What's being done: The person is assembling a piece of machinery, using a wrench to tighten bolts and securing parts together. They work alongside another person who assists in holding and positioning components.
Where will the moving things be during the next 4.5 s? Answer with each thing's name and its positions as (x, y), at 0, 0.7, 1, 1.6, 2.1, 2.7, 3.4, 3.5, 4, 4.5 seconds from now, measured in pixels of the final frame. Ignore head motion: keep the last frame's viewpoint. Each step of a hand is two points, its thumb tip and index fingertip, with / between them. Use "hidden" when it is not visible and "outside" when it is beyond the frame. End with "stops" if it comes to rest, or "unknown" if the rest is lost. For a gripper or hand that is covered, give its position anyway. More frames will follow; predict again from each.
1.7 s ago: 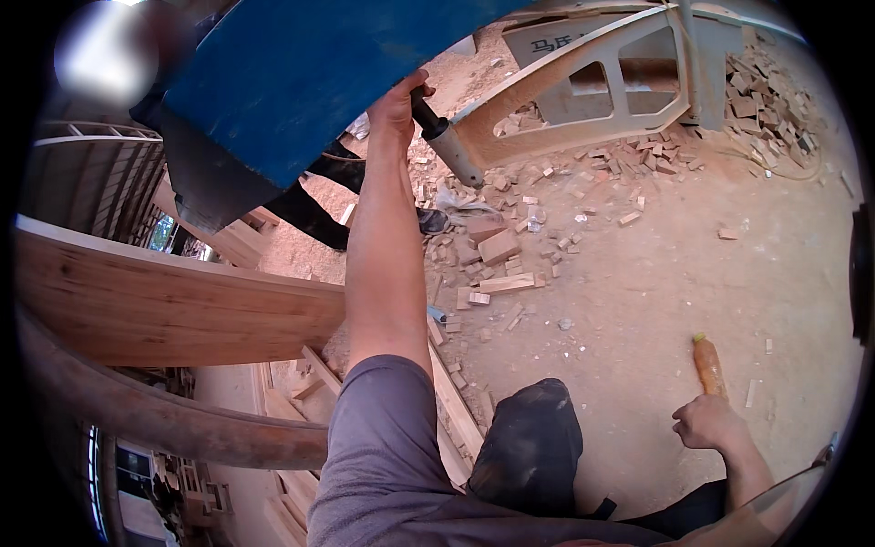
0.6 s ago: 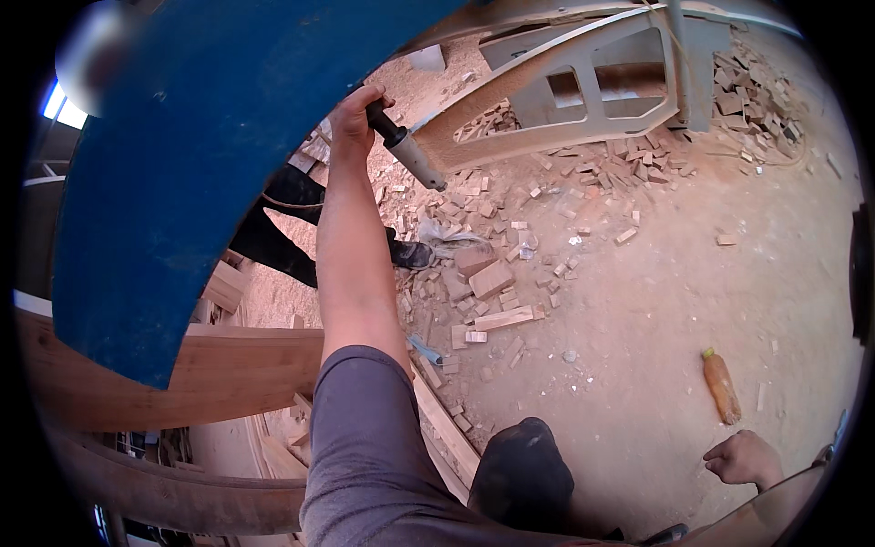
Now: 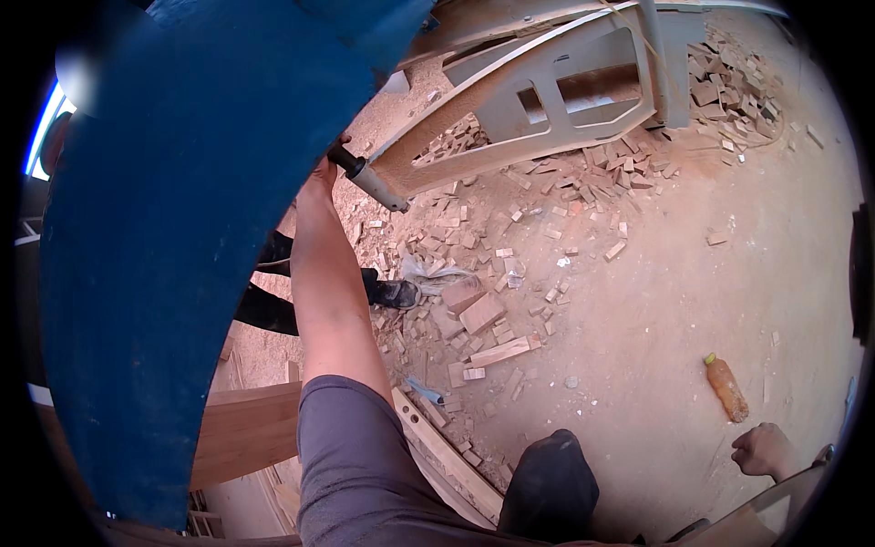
black support post on grey swing arm: (351, 164) (359, 159) (359, 158) (343, 187) stops
left hand: (336, 123)/(339, 124) (334, 114)/(332, 118) (336, 111)/(334, 116) (415, 201)/(367, 194) (534, 318)/(470, 291) (335, 288)/(283, 250) (268, 316)/(305, 309) (287, 287)/(340, 314) (399, 225)/(438, 250) (360, 271)/(360, 261)
right hand: (739, 456)/(740, 454) (746, 448)/(743, 443) (749, 446)/(748, 441) (763, 458)/(764, 450) (736, 438)/(737, 424) (749, 441)/(751, 422) (746, 426)/(748, 407) (748, 424)/(750, 406) (738, 395)/(748, 340) unknown

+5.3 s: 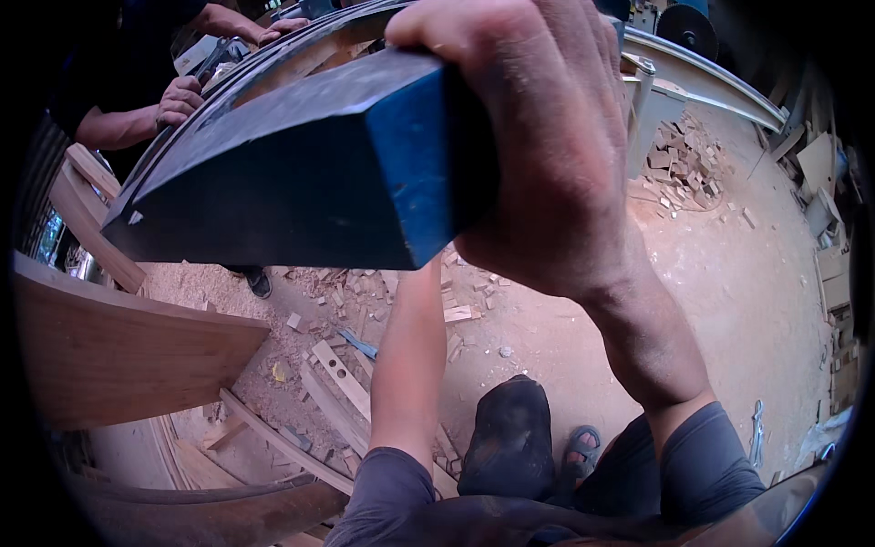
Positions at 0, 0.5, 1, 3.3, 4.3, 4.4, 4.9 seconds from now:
black support post on grey swing arm: hidden hidden (377, 101) (409, 126) (401, 123) (399, 118) (383, 104)
blue metal table frame: (328, 157) (416, 86) (290, 36) stops
left hand: (432, 163)/(422, 149) (350, 137)/(331, 130) (373, 67)/(366, 58) (422, 72)/(417, 70) (413, 71)/(408, 74) (408, 68)/(403, 70) (391, 60)/(384, 59)
right hand: (383, 82)/(413, 16) (355, 154)/(365, 100) (506, 236)/(508, 201) (642, 305)/(685, 224) (561, 364)/(549, 348) (552, 360)/(540, 344) (535, 369)/(528, 356)

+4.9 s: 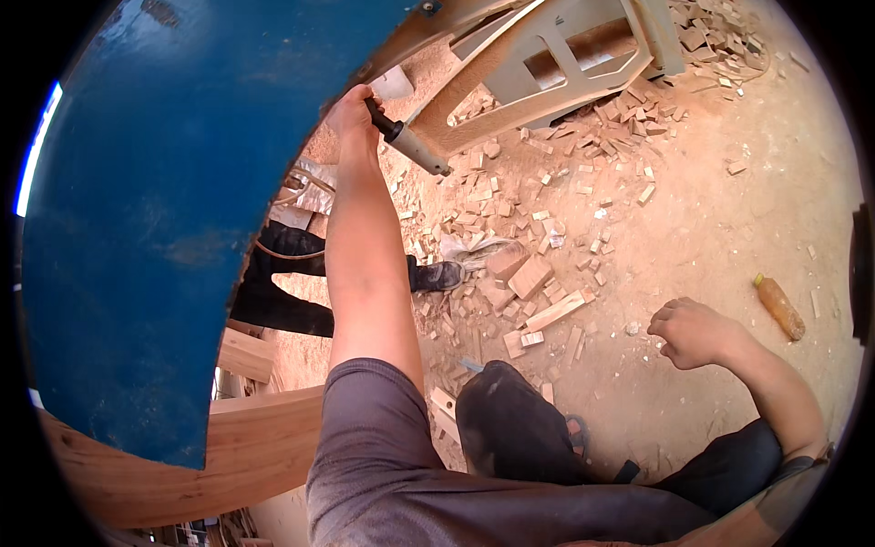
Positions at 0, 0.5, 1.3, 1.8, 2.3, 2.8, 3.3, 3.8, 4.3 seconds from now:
black support post on grey swing arm: (390, 129) (391, 130) (395, 131) (381, 130) (417, 153) (462, 184) (392, 132) (397, 134) (443, 150)
left hand: (367, 86)/(362, 89) (368, 87)/(365, 90) (370, 87)/(366, 90) (363, 87)/(361, 89) (395, 92)/(392, 95) (418, 96)/(413, 101) (369, 89)/(366, 91) (370, 88)/(368, 91) (410, 81)/(403, 85)
right hand: (667, 350)/(657, 335) (691, 358)/(680, 341) (692, 353)/(681, 339) (680, 352)/(672, 340) (691, 366)/(683, 354) (700, 367)/(689, 347) (684, 367)/(678, 356) (692, 364)/(684, 351) (678, 372)/(676, 361)

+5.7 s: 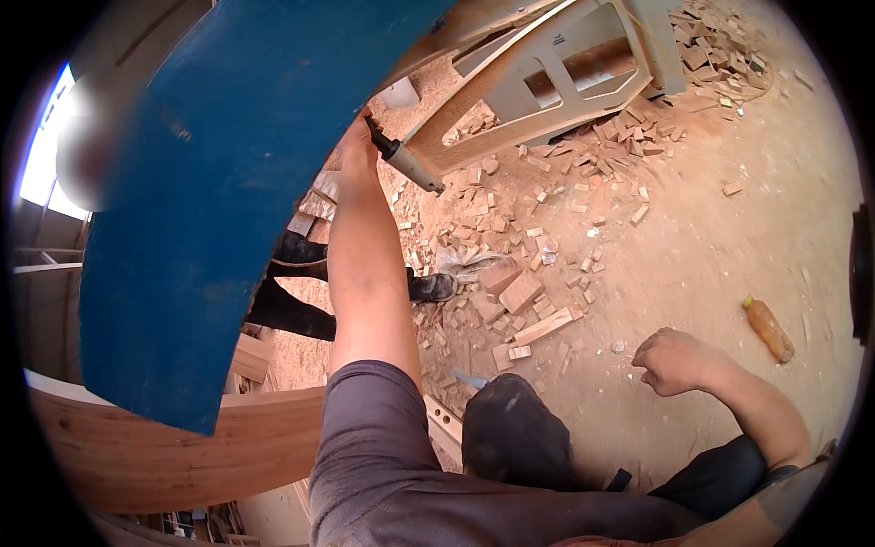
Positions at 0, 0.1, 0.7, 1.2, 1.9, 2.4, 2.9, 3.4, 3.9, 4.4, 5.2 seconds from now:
black support post on grey swing arm: (387, 146) (398, 147) (400, 150) (389, 146) (500, 189) (513, 189) (416, 162) (392, 144) (421, 164) (533, 191) (482, 184)
left hand: (368, 104)/(366, 107) (376, 106)/(373, 110) (377, 105)/(373, 109) (370, 107)/(364, 107) (469, 100)/(457, 103) (476, 97)/(461, 105) (389, 105)/(384, 109) (372, 103)/(368, 106) (392, 108)/(387, 112) (495, 95)/(479, 99) (446, 104)/(437, 110)
right hand: (648, 379)/(647, 370) (659, 383)/(659, 375) (668, 382)/(665, 374) (663, 388)/(661, 383) (671, 405)/(670, 394) (683, 415)/(678, 401) (677, 399)/(668, 388) (658, 394)/(656, 386) (668, 402)/(663, 391) (679, 413)/(673, 402) (673, 402)/(665, 393)

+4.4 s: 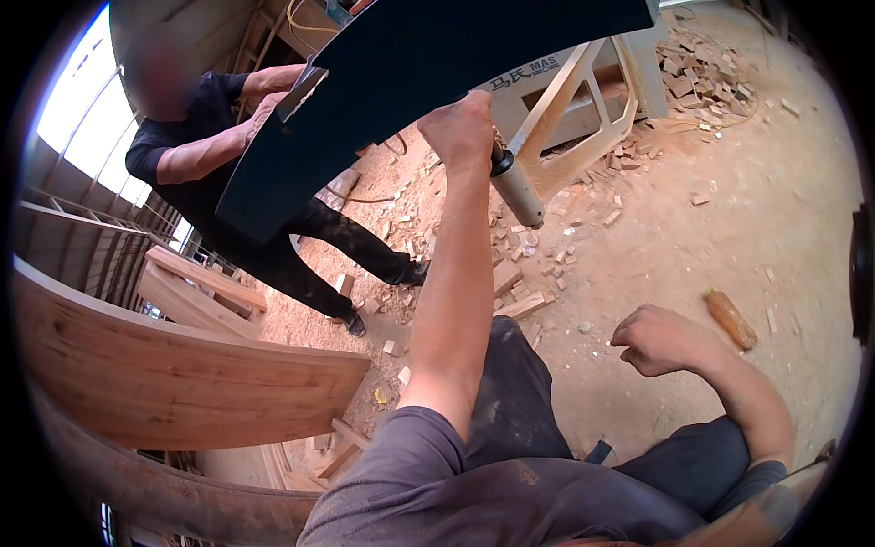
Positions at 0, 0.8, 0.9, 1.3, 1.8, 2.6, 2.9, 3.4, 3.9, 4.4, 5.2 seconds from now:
black support post on grey swing arm: (499, 160) (465, 156) (440, 155) (427, 157) (415, 145) (424, 150) (440, 152) (469, 157) stops
left hand: (478, 95)/(467, 97) (446, 100)/(440, 104) (428, 104)/(423, 107) (401, 102)/(397, 105) (393, 101)/(390, 103) (412, 104)/(407, 106) (429, 102)/(422, 104) (463, 102)/(453, 102) (464, 111)/(457, 99) (455, 113)/(456, 96) (455, 101)/(452, 103)
right hand: (629, 355)/(623, 349) (624, 352)/(618, 347) (621, 353)/(614, 345) (612, 348)/(604, 344) (620, 347)/(614, 341) (623, 352)/(617, 344) (620, 346)/(614, 338) (620, 349)/(613, 342) (616, 348)/(610, 343) (594, 312)/(566, 274) (599, 338)/(586, 323)

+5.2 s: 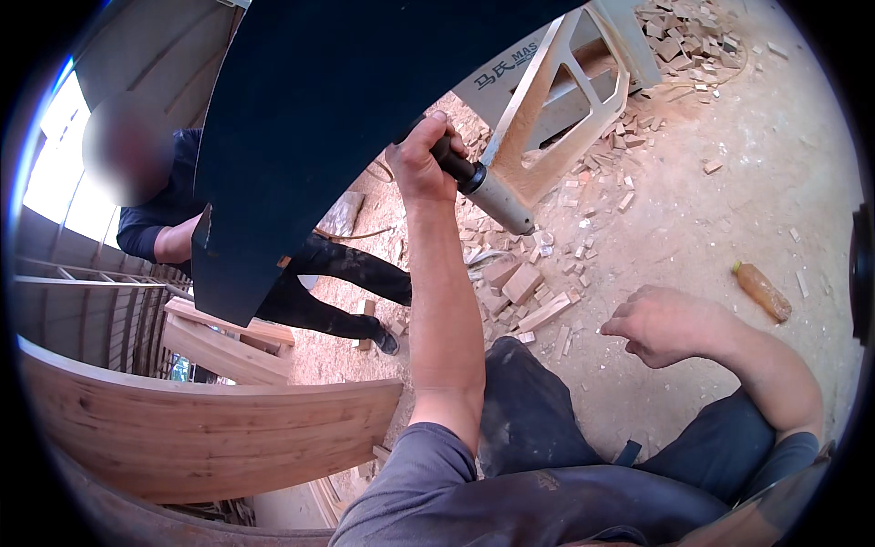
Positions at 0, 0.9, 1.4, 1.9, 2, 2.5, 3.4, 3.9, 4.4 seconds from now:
black support post on grey swing arm: (466, 175) (466, 177) (460, 176) (425, 171) (413, 169) (392, 160) (393, 157) (398, 159) (420, 178)
left hand: (436, 116)/(433, 118) (434, 134)/(433, 112) (429, 122)/(425, 121) (398, 128)/(396, 130) (388, 129)/(386, 132) (371, 127)/(368, 131) (375, 125)/(373, 129) (375, 124)/(373, 129) (399, 136)/(378, 143)
right hand: (632, 347)/(617, 332) (642, 357)/(629, 346) (642, 357)/(632, 346) (641, 349)/(632, 340) (638, 347)/(630, 339) stops

